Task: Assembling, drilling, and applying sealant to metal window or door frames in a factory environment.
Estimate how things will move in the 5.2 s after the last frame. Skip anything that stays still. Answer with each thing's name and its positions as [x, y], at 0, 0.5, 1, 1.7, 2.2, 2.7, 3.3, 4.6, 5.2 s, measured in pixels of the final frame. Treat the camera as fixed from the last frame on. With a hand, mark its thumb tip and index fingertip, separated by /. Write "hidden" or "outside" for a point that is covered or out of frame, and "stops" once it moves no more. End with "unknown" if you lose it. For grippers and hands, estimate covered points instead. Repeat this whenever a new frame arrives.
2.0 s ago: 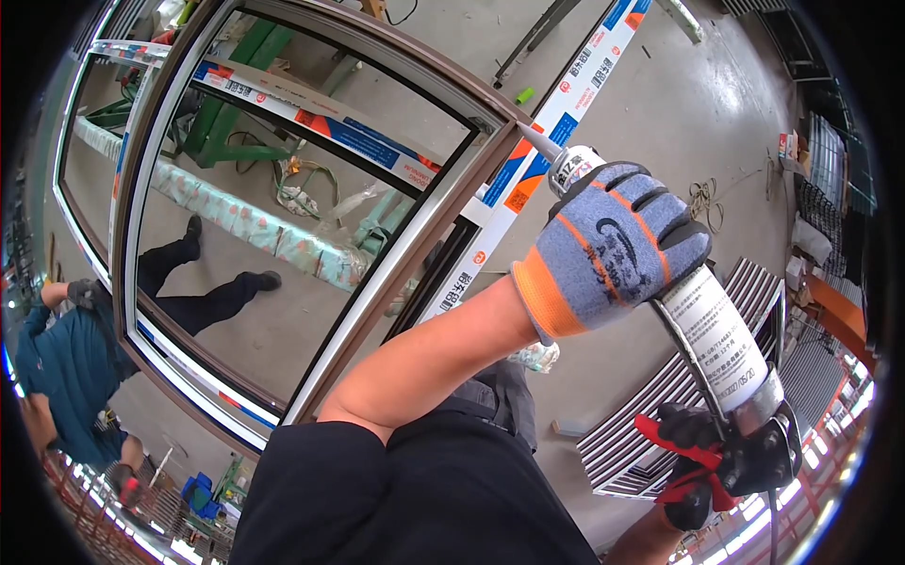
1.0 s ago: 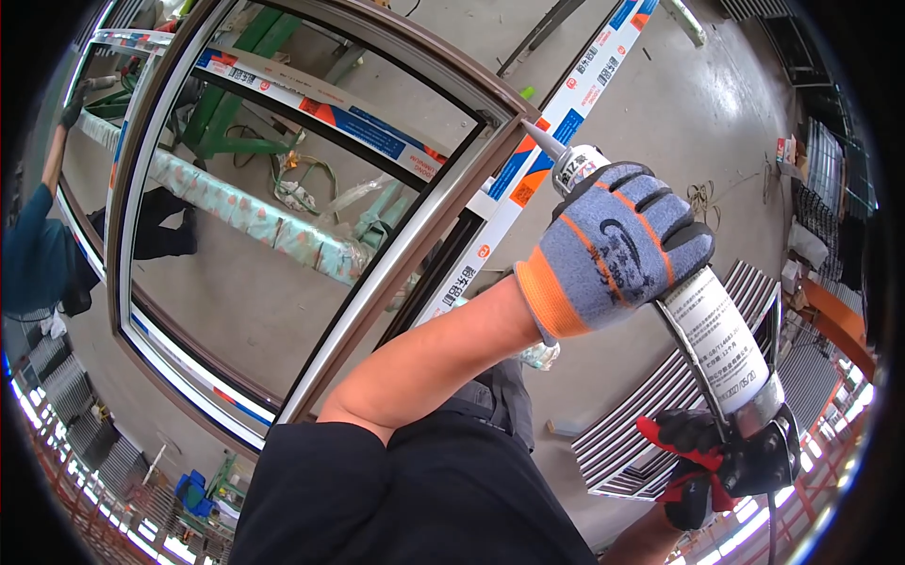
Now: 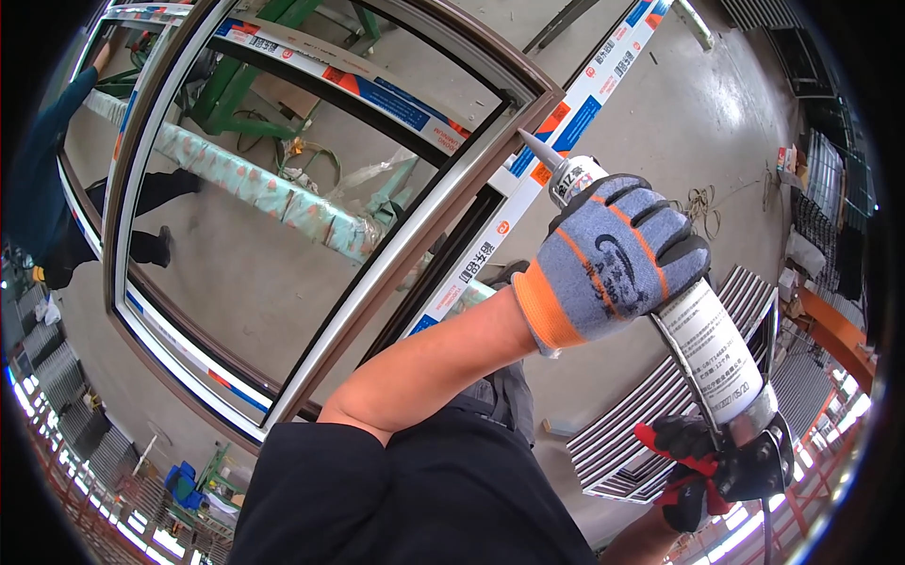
caulking gun with white sealant cartridge and red trigger: [686, 311] [656, 351] [614, 391] [553, 447] [514, 471] [473, 497] [479, 492] [390, 530] [359, 538]
left hand: [664, 278]/[686, 259] [630, 320]/[656, 299] [585, 363]/[609, 352] [520, 430]/[536, 424] [486, 455]/[497, 450] [450, 474]/[458, 476] unknown
right hand: [718, 469]/[695, 453] [672, 514]/[659, 482] [624, 543]/[619, 503] outside/[575, 537] outside/[541, 548] outside/[505, 562] outside outside outside

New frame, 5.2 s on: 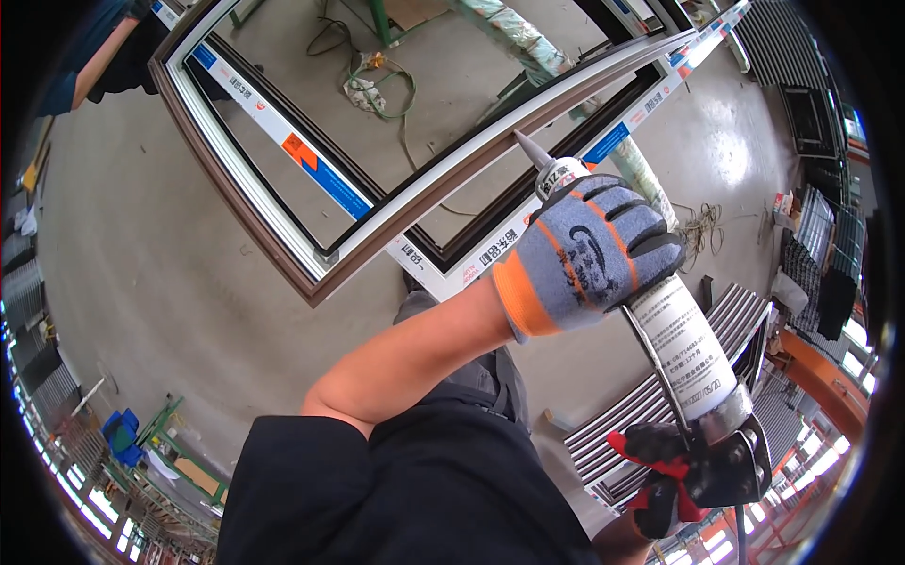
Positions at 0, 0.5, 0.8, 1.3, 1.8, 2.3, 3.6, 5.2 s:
caulking gun with white sealant cartridge and red trigger: [662, 309] [608, 359] [568, 390] [518, 424] [481, 443] [432, 473] [357, 506] [618, 449]
left hand: [638, 280]/[668, 254] [588, 323]/[620, 306] [550, 351]/[577, 335] [498, 393]/[517, 384] [451, 419]/[470, 414] [404, 453]/[414, 453] [349, 482]/[343, 491] [625, 452]/[630, 445]
right hand: [662, 483]/[663, 456] [597, 534]/[606, 496] [556, 556]/[568, 516] [519, 562]/[534, 526] [496, 557]/[511, 524] outside/[456, 541] outside [631, 505]/[629, 483]

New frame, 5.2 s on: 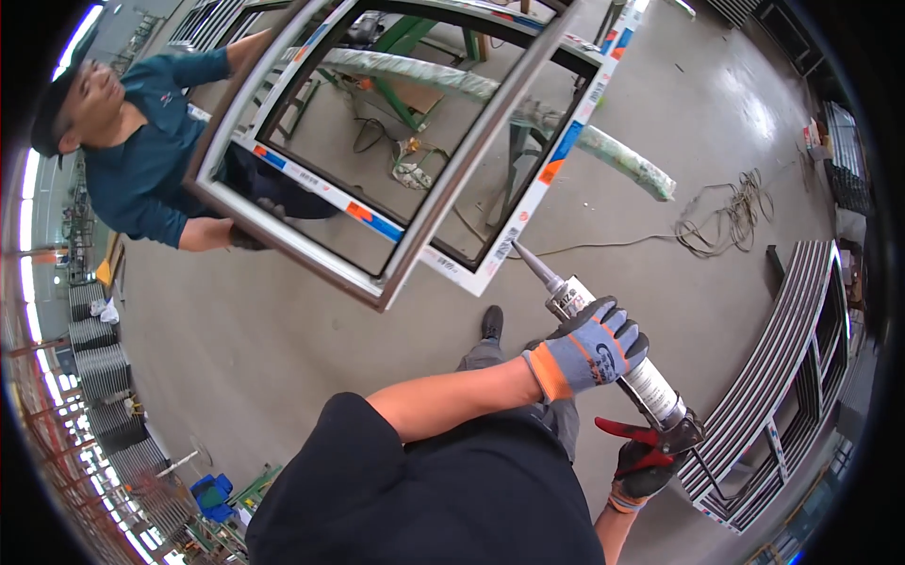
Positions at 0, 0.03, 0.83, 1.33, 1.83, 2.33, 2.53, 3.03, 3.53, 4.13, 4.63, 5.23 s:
caulking gun with white sealant cartridge and red trigger: [628, 369] [639, 359] [782, 177] outside outside [452, 11] hidden hidden hidden [463, 32] stops
left hand: [618, 356]/[620, 347] [631, 346]/[633, 338] [766, 199]/[777, 173] [546, 154]/[526, 141] [535, 140]/[514, 132] [517, 124]/[502, 117] [519, 129]/[500, 118] [523, 128]/[506, 119] [535, 145]/[513, 130] [458, 320]/[449, 316] [492, 418]/[493, 421] [285, 382]/[290, 383]
right hand: [677, 442]/[670, 420] [685, 434]/[679, 412] [829, 240]/[817, 226] [781, 63]/[765, 66] outside [466, 10]/[473, 14] [470, 22]/[474, 24] [482, 10]/[484, 7] outside [561, 144]/[554, 119] [477, 199]/[477, 182] [463, 195]/[466, 179]

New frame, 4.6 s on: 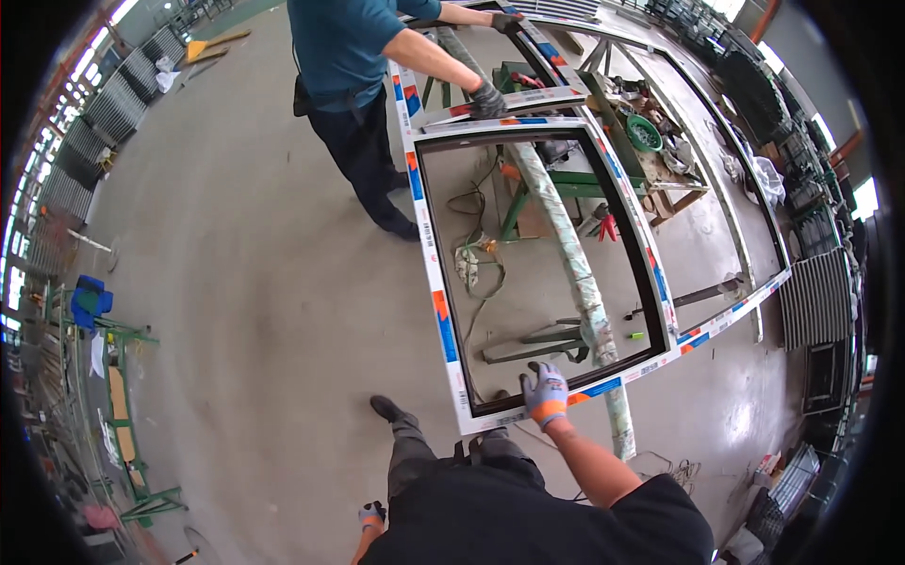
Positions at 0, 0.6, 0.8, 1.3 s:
left hand: [378, 502]/[377, 504] [241, 339]/[244, 344] [273, 314]/[268, 318] [299, 215]/[296, 212]
right hand: [521, 378]/[530, 367] [517, 371]/[528, 363] [525, 367]/[537, 359] [526, 342]/[542, 332]

